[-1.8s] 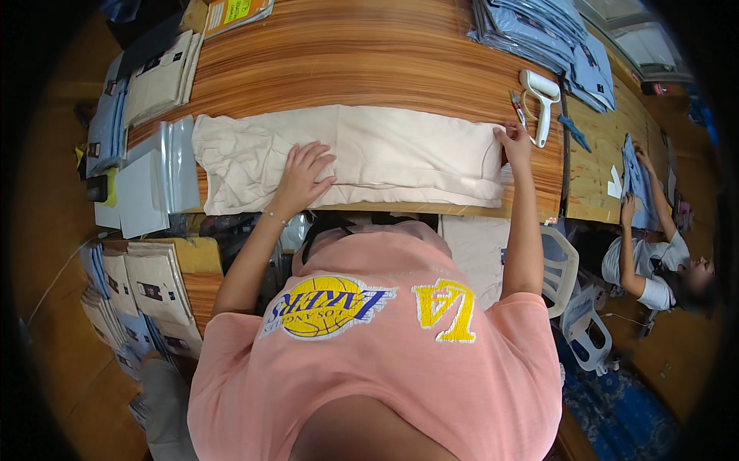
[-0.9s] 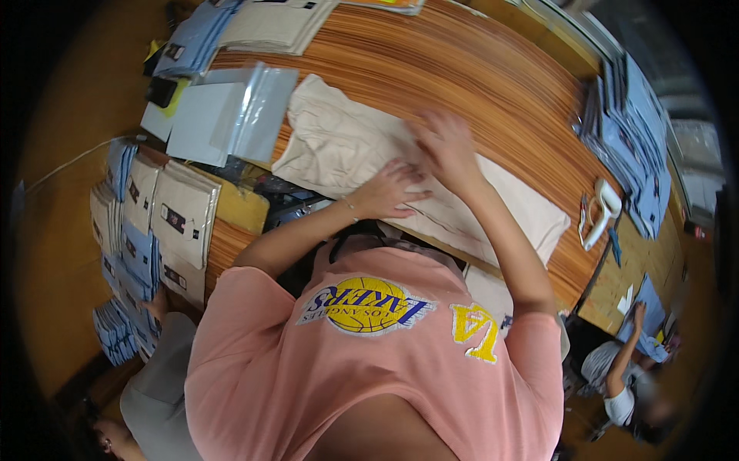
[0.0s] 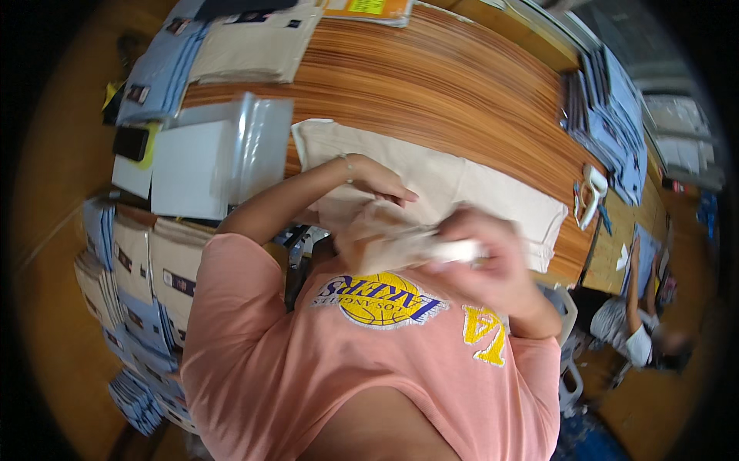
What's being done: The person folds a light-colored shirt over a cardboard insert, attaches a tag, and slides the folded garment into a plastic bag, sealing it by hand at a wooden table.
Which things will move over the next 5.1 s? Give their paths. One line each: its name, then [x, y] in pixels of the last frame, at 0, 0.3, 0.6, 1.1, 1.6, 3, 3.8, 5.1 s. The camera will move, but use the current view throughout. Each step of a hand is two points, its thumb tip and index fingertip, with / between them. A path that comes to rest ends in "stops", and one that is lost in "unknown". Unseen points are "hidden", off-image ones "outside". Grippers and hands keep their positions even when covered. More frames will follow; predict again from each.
cream shirt: [421, 202] [434, 204] [438, 202] [432, 202] [449, 205] [449, 206] [436, 200] [449, 204]
left hand: [415, 201]/[402, 210] [393, 180]/[386, 176] [356, 168]/[346, 161] [355, 154]/[344, 149] [365, 157]/[364, 125] [488, 214]/[481, 197] [504, 257]/[498, 223] [509, 215]/[506, 211]
right hand: [432, 266]/[438, 244] [514, 232]/[516, 229] [549, 258]/[553, 267] [525, 233]/[524, 234] [540, 240]/[549, 233] [520, 232]/[528, 211] [609, 366]/[610, 374] [607, 378]/[616, 382]

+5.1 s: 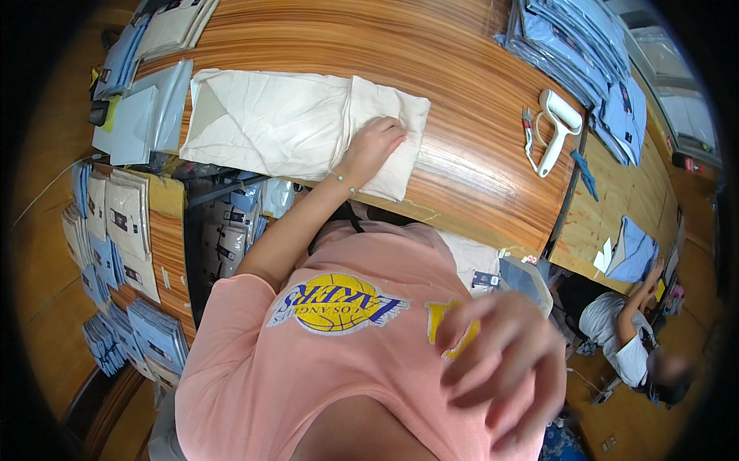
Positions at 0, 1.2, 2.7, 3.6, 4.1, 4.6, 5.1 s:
cream shirt: [312, 127] [308, 129] [306, 131] [350, 130] [359, 125] [359, 125] [352, 125]
small thread snips: [528, 134] [438, 142] [503, 129] stops
left hand: [404, 138]/[401, 135] [403, 132]/[401, 129] [428, 206]/[425, 194] [291, 121]/[318, 121] [297, 104]/[295, 92] [289, 99]/[290, 95] [280, 98]/[273, 97]
right hand: [499, 421]/[506, 443] [433, 145]/[438, 130] [437, 128]/[430, 107] [384, 87]/[369, 71] [379, 67]/[385, 73] [369, 56]/[369, 61] [368, 59]/[366, 56]

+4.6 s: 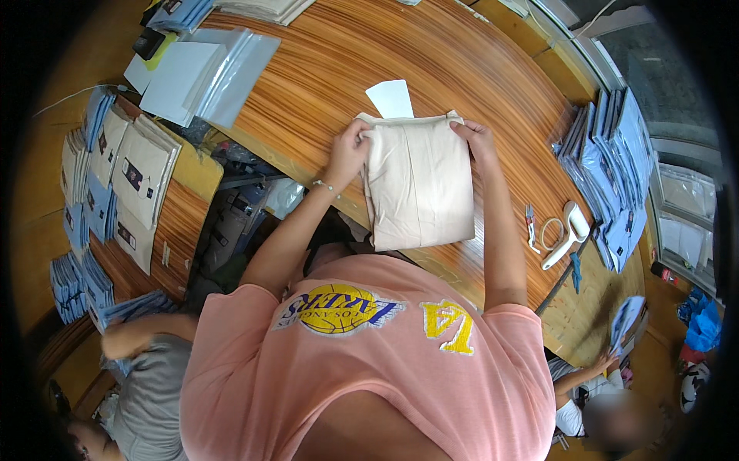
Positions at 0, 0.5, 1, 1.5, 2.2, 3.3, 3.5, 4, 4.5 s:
left hand: [366, 131]/[367, 126] [358, 126]/[349, 120] [418, 126]/[419, 114] [420, 117]/[415, 115] [365, 125]/[364, 127] [330, 183]/[342, 193] [343, 171]/[342, 170] [342, 189]/[345, 188] [334, 194]/[339, 184]
right hand: [452, 123]/[448, 126] [449, 125]/[447, 120] [444, 128]/[445, 120] [445, 128]/[448, 120] [449, 120]/[466, 115] [416, 271]/[417, 251] [428, 253]/[436, 247] [410, 242]/[408, 238] [396, 257]/[411, 251]

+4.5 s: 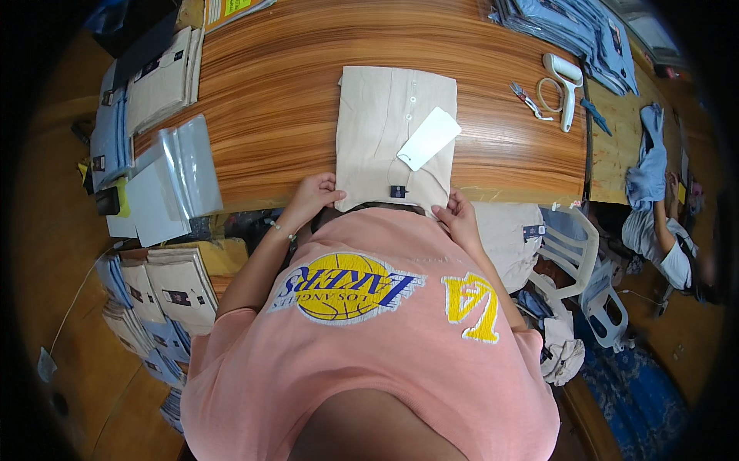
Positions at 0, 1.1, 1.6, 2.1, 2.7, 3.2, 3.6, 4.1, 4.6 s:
small thread snips: [529, 101] [517, 97] [436, 104] [432, 102] [513, 114] stops
navy and white hang tag: [428, 138] [428, 138] [428, 138] [428, 138] [428, 138] [425, 142] [430, 140] [411, 129] [433, 145]
left hand: [343, 193]/[342, 181] [410, 96]/[404, 97] [407, 92]/[405, 94] [411, 89]/[409, 91] [351, 79]/[339, 71] [352, 78]/[343, 71] [424, 155]/[418, 137] [397, 155]/[398, 147] [398, 182]/[400, 174]
right hand: [433, 208]/[442, 193] [508, 96]/[519, 95] [425, 107]/[438, 93] [418, 103]/[429, 86] [462, 109]/[469, 100] [433, 128]/[441, 108] [432, 126]/[442, 110] [416, 124]/[417, 121] [437, 135]/[436, 134]

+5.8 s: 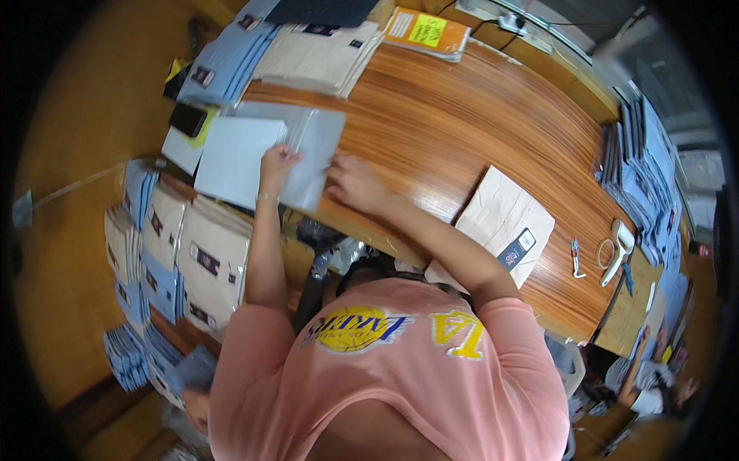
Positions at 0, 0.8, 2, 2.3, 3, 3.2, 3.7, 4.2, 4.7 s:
clear plastic bag: [294, 156] [502, 130] [539, 150] [537, 157] [541, 166] [542, 158] [546, 162] [519, 195] [499, 223]
left hand: [297, 153]/[291, 154] [455, 108]/[500, 134] [482, 171]/[485, 166] [482, 181]/[492, 170] [488, 183]/[491, 170] [493, 176]/[495, 165] [494, 179]/[497, 166] [451, 222]/[460, 210] [433, 241]/[432, 235]
right hand: [334, 189]/[330, 171] [536, 175]/[531, 169] [545, 208]/[543, 213] [543, 227]/[538, 222] [548, 236]/[544, 225] [553, 223]/[551, 218] [548, 232]/[547, 232] [520, 272]/[517, 264] [500, 295]/[497, 296]

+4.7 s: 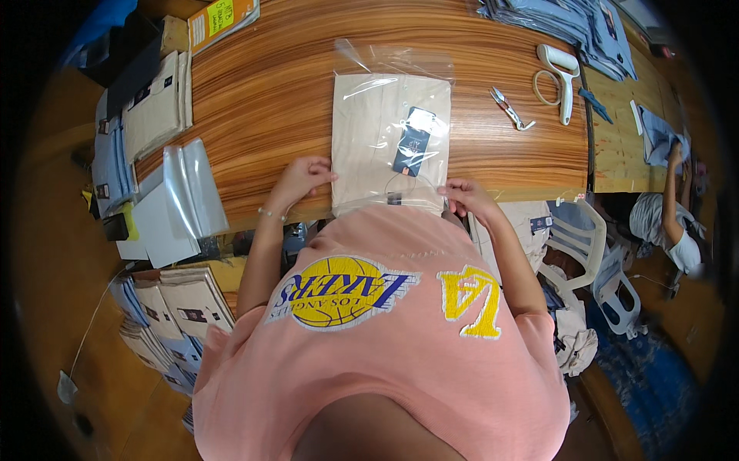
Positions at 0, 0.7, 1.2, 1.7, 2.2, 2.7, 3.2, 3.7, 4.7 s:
cream shirt: [390, 143] [385, 142] [377, 112] [367, 97] [368, 62] [361, 65] [356, 56] [354, 58] [357, 75]
navy and white hang tag: [413, 142] [407, 141] [397, 101] [376, 85] hidden hidden hidden hidden hidden
clear plastic bag: [391, 124] [385, 142] [377, 123] [366, 102] [367, 79] [359, 89] [356, 84] [352, 85] [354, 100]
left hand: [335, 185]/[335, 178] [341, 205]/[337, 207] [337, 167]/[328, 143] [367, 145]/[360, 110] [358, 135]/[362, 128] [354, 154]/[353, 135] [359, 142]/[357, 126] [373, 146]/[360, 122] [317, 166]/[318, 159]
right hand: [440, 193]/[440, 194] [436, 205]/[439, 209] [434, 165]/[433, 166] [393, 161]/[387, 120] [407, 102]/[412, 84] [369, 136]/[363, 124] [363, 112]/[347, 94] [355, 113]/[340, 96] [325, 185]/[316, 179]

